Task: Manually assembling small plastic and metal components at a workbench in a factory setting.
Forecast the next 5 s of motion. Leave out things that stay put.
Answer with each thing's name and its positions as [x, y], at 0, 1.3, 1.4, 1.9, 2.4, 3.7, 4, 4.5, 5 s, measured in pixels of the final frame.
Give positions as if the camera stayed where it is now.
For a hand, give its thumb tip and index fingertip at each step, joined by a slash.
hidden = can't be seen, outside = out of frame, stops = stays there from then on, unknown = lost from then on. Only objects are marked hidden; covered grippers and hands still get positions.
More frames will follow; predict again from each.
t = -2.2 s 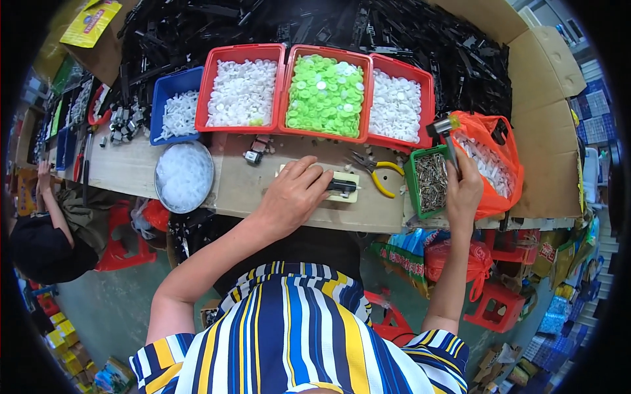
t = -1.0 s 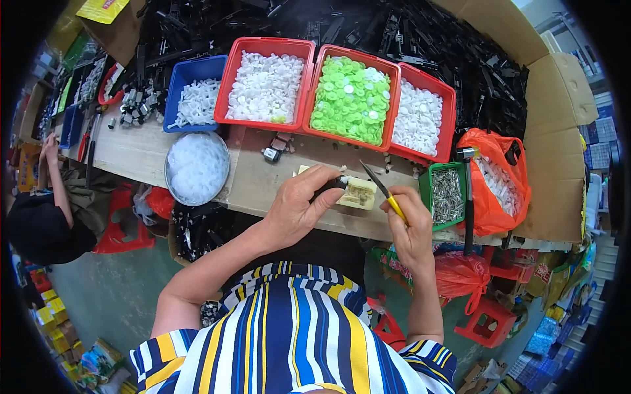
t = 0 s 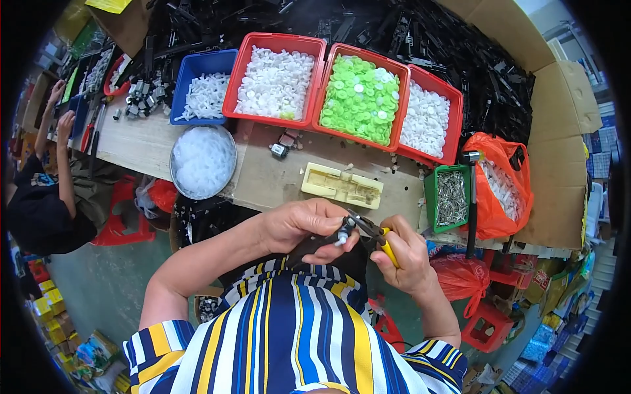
yellow-handled pliers: [380, 236] [390, 181] stops
black plastic gearbox housing: hidden [417, 42] [415, 40] [417, 132] [348, 182] [336, 181] [334, 179] [329, 180] [339, 181]
small silver motor: [278, 151] [278, 151] [282, 148] [284, 163] [286, 178] [328, 178] [325, 178] stops
left hand: [341, 216]/[349, 248] [277, 183]/[281, 171] [278, 171]/[284, 156] [286, 172]/[287, 158] [281, 187]/[282, 168] [325, 178]/[323, 165] [326, 178]/[323, 169] [306, 186]/[315, 168] [306, 174]/[314, 160]
right hand: [362, 255]/[382, 242] [416, 44]/[423, 36] [415, 43]/[422, 33] [420, 155]/[420, 148] [372, 197]/[360, 177] [345, 197]/[346, 185] [329, 187]/[334, 170] [327, 185]/[333, 175] [442, 189]/[445, 182]

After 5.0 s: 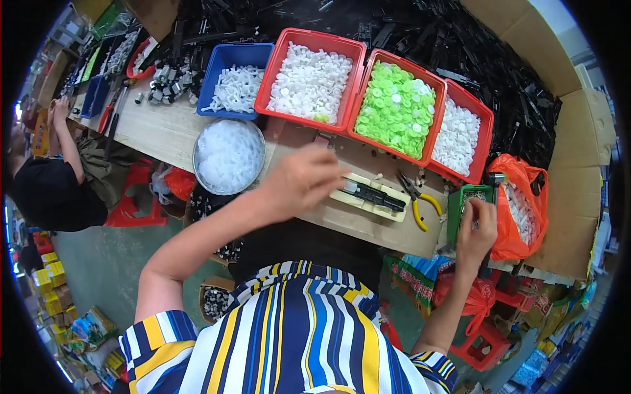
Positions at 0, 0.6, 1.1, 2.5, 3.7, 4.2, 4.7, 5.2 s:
small white plastic gear: hidden hidden [359, 133] [372, 196] [361, 188] hidden hidden hidden
left hand: [335, 180]/[344, 166] [323, 98]/[325, 92] [352, 132]/[351, 130] [369, 200]/[369, 187] [343, 209]/[357, 193] [377, 147]/[382, 140] [386, 124]/[381, 122] [384, 125]/[381, 122]
right hand: [464, 207]/[468, 200] [473, 211]/[476, 209] [423, 191]/[426, 186] [378, 201]/[382, 194] [372, 195]/[374, 189] [470, 214]/[473, 210] [466, 213]/[469, 213] [474, 210]/[476, 210]

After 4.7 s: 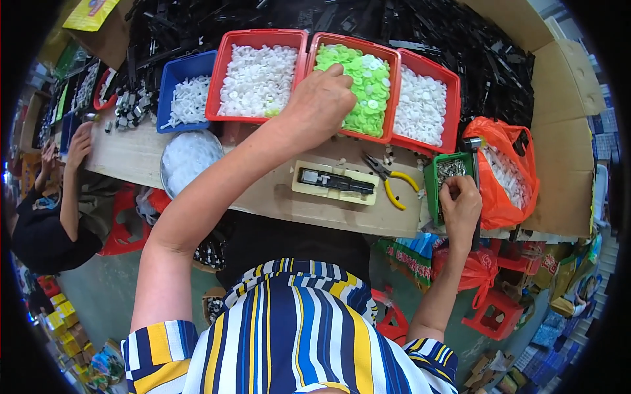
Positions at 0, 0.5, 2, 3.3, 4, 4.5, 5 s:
green plastic gear: hidden hidden hidden [359, 151] [334, 181] stops
left hand: [342, 107]/[337, 106] [341, 108]/[337, 106] [344, 103]/[345, 98] [349, 157]/[354, 147] [326, 192]/[327, 174] [317, 206]/[328, 187] [313, 206]/[325, 187]
right hand: [449, 186]/[451, 185] [456, 181]/[458, 181] [402, 159]/[406, 157] [362, 167]/[367, 161] [341, 188]/[343, 181] stops

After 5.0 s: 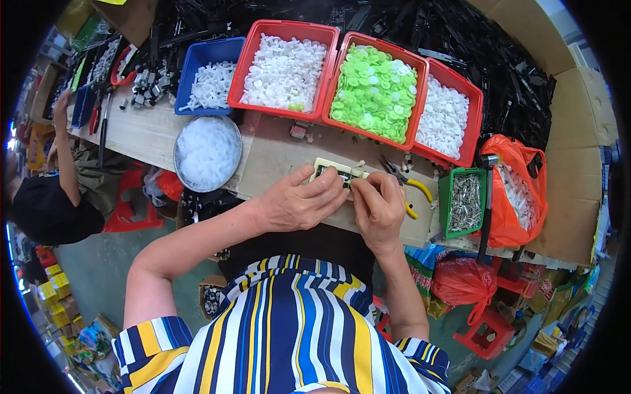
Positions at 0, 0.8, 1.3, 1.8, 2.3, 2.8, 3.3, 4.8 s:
round white plastic gear: hidden hidden hidden hidden hidden [428, 177] [418, 174] [360, 188]
left hand: [326, 205]/[341, 187] [327, 203]/[340, 187] [412, 137]/[415, 136] [423, 126]/[419, 126] [436, 132]/[438, 130] [416, 173]/[416, 170] [410, 169]/[410, 169] [353, 199]/[361, 178]
right hand: [355, 190]/[357, 184] [376, 192]/[375, 182] [462, 198]/[465, 197] [464, 201]/[468, 199] [460, 196]/[465, 194] [425, 185]/[434, 184] [417, 186]/[424, 183] [365, 197]/[367, 190]

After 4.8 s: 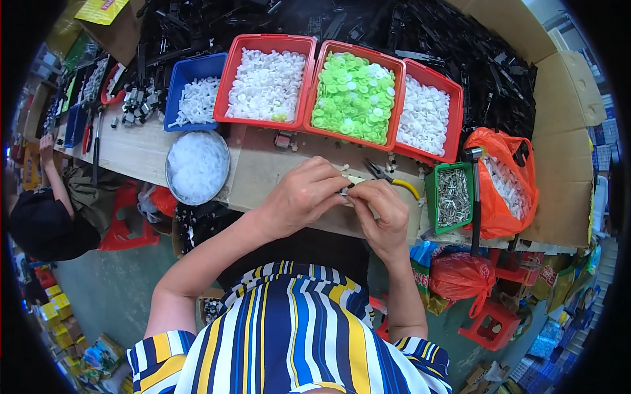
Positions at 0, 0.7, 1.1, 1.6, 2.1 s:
left hand: [340, 202]/[346, 181] [327, 206]/[334, 188] [321, 211]/[335, 192] [322, 208]/[334, 192] [283, 163]/[282, 145]
right hand: [352, 200]/[353, 192] [348, 193]/[350, 187] [347, 195]/[346, 181] [410, 189]/[410, 175] [508, 184]/[511, 181]

